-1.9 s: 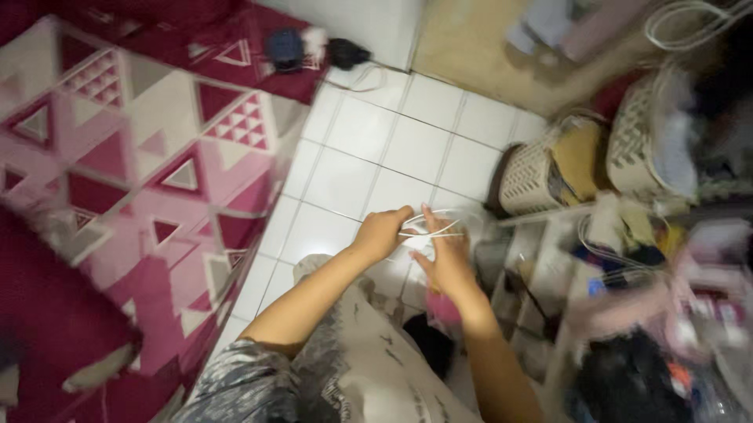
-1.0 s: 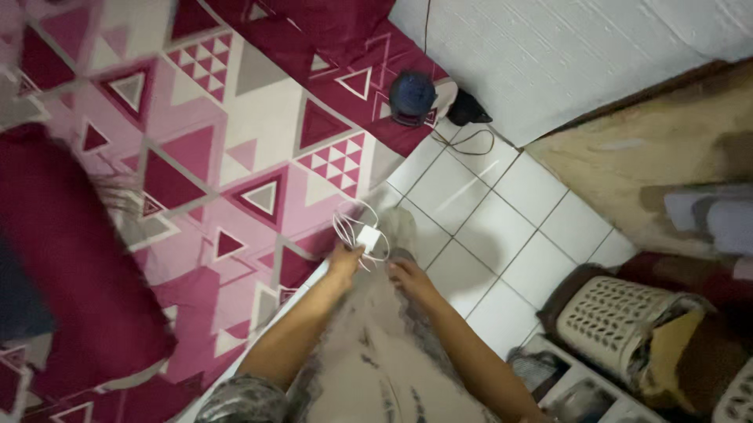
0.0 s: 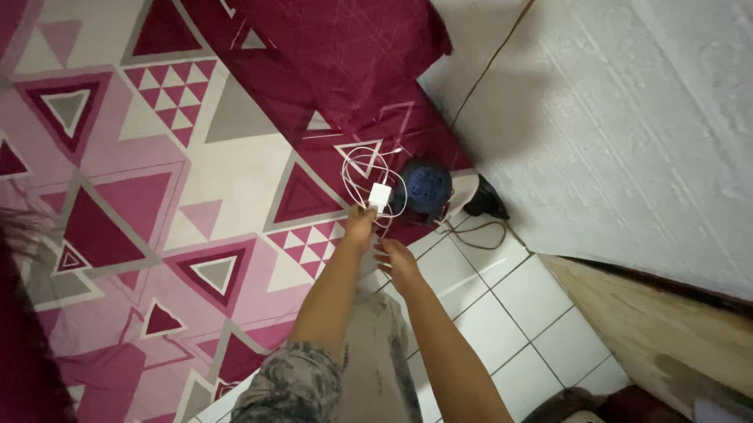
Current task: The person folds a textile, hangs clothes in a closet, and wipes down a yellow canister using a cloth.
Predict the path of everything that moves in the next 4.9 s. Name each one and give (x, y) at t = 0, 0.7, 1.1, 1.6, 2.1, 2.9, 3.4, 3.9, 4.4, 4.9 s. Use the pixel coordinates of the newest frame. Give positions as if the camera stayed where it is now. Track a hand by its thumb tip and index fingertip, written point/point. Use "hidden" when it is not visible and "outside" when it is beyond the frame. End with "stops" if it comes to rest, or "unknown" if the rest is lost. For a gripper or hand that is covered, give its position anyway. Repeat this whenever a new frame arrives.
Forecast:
left hand: (378, 204)/(371, 196) (392, 262)/(383, 251) (387, 251)/(387, 219) (392, 250)/(390, 215) (417, 300)/(415, 272) outside outside outside outside outside
right hand: (383, 235)/(375, 234) (395, 277)/(391, 275) (401, 231)/(418, 233) (400, 219)/(416, 223) (427, 285)/(439, 282) outside outside outside outside outside

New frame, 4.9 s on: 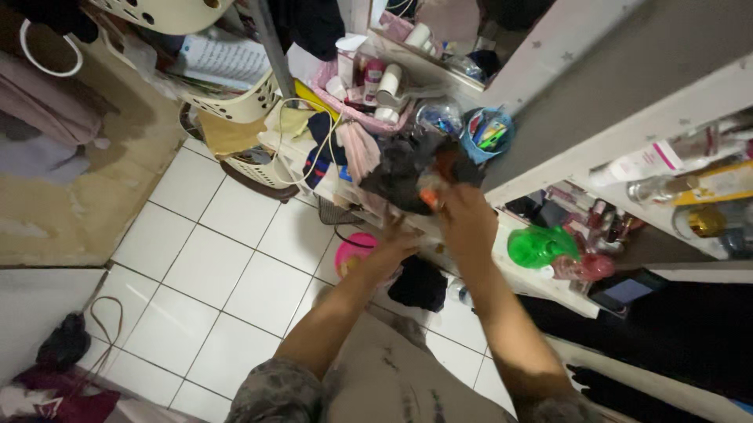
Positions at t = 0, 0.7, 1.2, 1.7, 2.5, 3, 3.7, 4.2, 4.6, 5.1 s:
black plastic bag: (418, 173) (405, 280) (401, 281) (381, 293) (369, 316) (341, 336) (303, 309) (186, 148) (198, 162) (273, 212)
orange and white sachets: (432, 192) hidden hidden (404, 308) (373, 265) (350, 285) (267, 252) outside outside hidden
left hand: (412, 237)/(407, 214) (376, 278)/(379, 265) (379, 288)/(377, 269) (352, 278)/(350, 276) (334, 281)/(328, 262) (325, 282)/(314, 278) (240, 253)/(255, 237) (131, 142)/(120, 131) (147, 154)/(138, 143) (252, 205)/(240, 180)
right hand: (437, 204)/(441, 192) (408, 289)/(419, 272) (421, 281)/(419, 271) (395, 309)/(399, 291) (397, 271)/(400, 239) (392, 282)/(386, 258) (281, 260)/(268, 223) outside outside (270, 174)/(275, 159)

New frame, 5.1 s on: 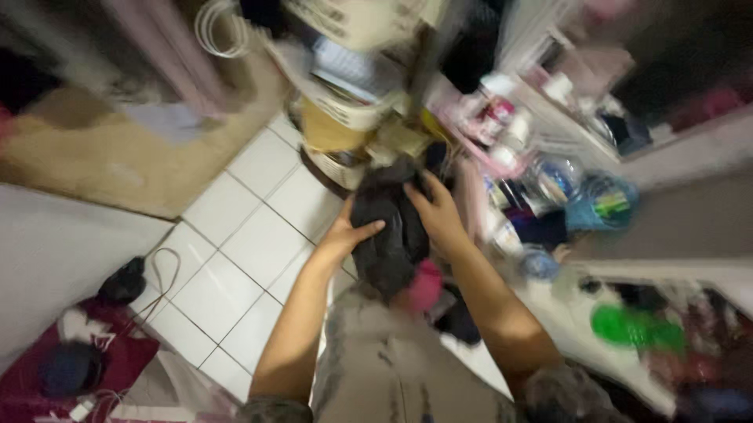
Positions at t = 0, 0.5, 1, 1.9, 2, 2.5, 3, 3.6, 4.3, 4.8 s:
black plastic bag: (391, 229) (509, 326) (505, 316) hidden hidden hidden hidden hidden hidden hidden
pink zip pouch: (473, 200) (473, 200) (473, 200) (473, 200) (473, 200) (473, 200) (473, 200) (473, 198) (488, 318) (477, 322)
folded banknotes: hidden hidden hidden (491, 283) (483, 283) (447, 279) (438, 272) (483, 296) (508, 312) (515, 322)
left hand: (380, 221)/(368, 191) (493, 317)/(493, 312) (493, 325)/(492, 321) (484, 289)/(482, 261) (476, 288)/(480, 274) (443, 275)/(445, 266) (429, 273)/(439, 265) (467, 233)/(458, 220) (469, 352)/(476, 340) (476, 267)/(481, 259)
right hand: (402, 195)/(405, 179) (505, 348)/(526, 315) (515, 332)/(529, 311) (511, 281)/(515, 271) (502, 290)/(507, 274) (498, 230)/(496, 218) (530, 209)/(533, 203) (496, 290)/(492, 277) (508, 281)/(497, 280) (513, 285)/(504, 278)

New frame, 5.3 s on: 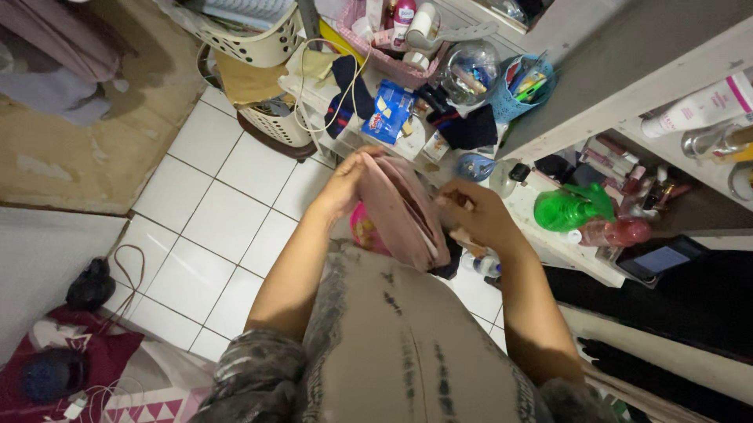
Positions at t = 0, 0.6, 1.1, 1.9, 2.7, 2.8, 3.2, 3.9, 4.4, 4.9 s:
pink zip pouch: (400, 211) (402, 221) (411, 209) (411, 214) (411, 189) (430, 197) (461, 227) (420, 216) (414, 206) (405, 247)
folded banknotes: (466, 240) (404, 213) (420, 203) (414, 207) hidden hidden hidden hidden hidden hidden
left hand: (359, 159)/(375, 156) (378, 196)/(391, 205) (373, 192)/(389, 199) (384, 190)/(394, 200) (377, 138)/(377, 129) (404, 159)/(397, 149) (443, 246)/(456, 218) (380, 198)/(396, 183) (381, 170)/(385, 162) (361, 221)/(366, 215)
right hand: (439, 216)/(436, 211) (420, 217)/(417, 195) (445, 206)/(442, 181) (423, 217)/(423, 201) (443, 230)/(454, 206) (447, 224)/(460, 207) (454, 224)/(475, 204) (480, 222)/(480, 229) (449, 222)/(458, 195) (421, 255)/(424, 242)

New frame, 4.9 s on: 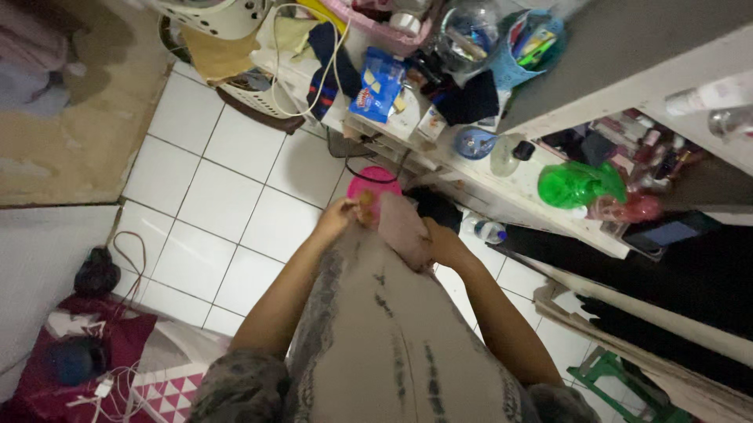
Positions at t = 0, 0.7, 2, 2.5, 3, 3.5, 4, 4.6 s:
pink zip pouch: (402, 229) hidden (374, 149) (220, 66) outside stops
navy sock with red and blue stripes: (331, 68) (331, 68) (331, 68) (331, 68) (329, 53) (347, 73) (384, 156) (354, 183)
navy sock with red and blue stripes: (466, 100) (466, 100) (466, 100) (466, 100) (466, 100) (466, 100) (467, 100) (439, 129)
left hand: (355, 206)/(360, 199) (359, 218)/(358, 215) (350, 207)/(349, 206) (214, 101)/(223, 92) (272, 81)/(274, 75) (322, 89)/(326, 78) (362, 143)/(372, 142) (342, 171)/(347, 161)
right hand: (419, 239)/(422, 225) (400, 148)/(412, 144) (386, 166)/(391, 159) (266, 93)/(242, 68) (315, 52)/(312, 23) (357, 51)/(360, 46) (459, 108)/(470, 89) (455, 142)/(469, 128)

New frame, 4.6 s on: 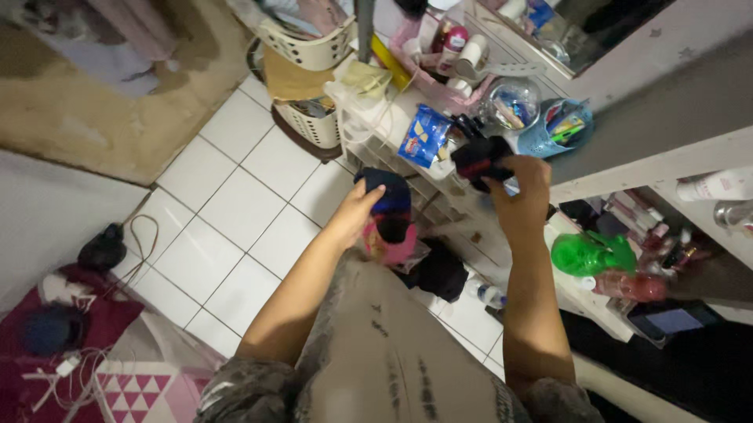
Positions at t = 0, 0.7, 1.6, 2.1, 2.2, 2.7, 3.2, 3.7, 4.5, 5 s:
navy sock with red and blue stripes: (387, 202) (356, 243) (367, 233) (420, 213) (441, 201) (495, 220) (502, 223) (531, 245) (557, 285) (534, 228)
navy sock with red and blue stripes: (482, 161) (382, 260) (399, 237) (458, 238) (470, 242) (518, 224) (526, 230) (554, 269) (588, 306) (545, 247)
left hand: (383, 186)/(387, 180) (358, 230)/(366, 216) (340, 228)/(340, 221) (413, 211)/(420, 214) (438, 206)/(436, 213) (493, 201)/(507, 189) (500, 212)/(534, 186) (531, 243)/(542, 233) (548, 300)/(557, 292) (533, 231)/(549, 222)
right hand: (492, 177)/(508, 165) (376, 251)/(370, 244) (399, 236)/(395, 217) (459, 237)/(458, 225) (476, 247)/(475, 231) (513, 250)/(514, 228) (533, 246)/(535, 217) (547, 271)/(556, 261) (586, 321)/(613, 304) (542, 275)/(575, 268)

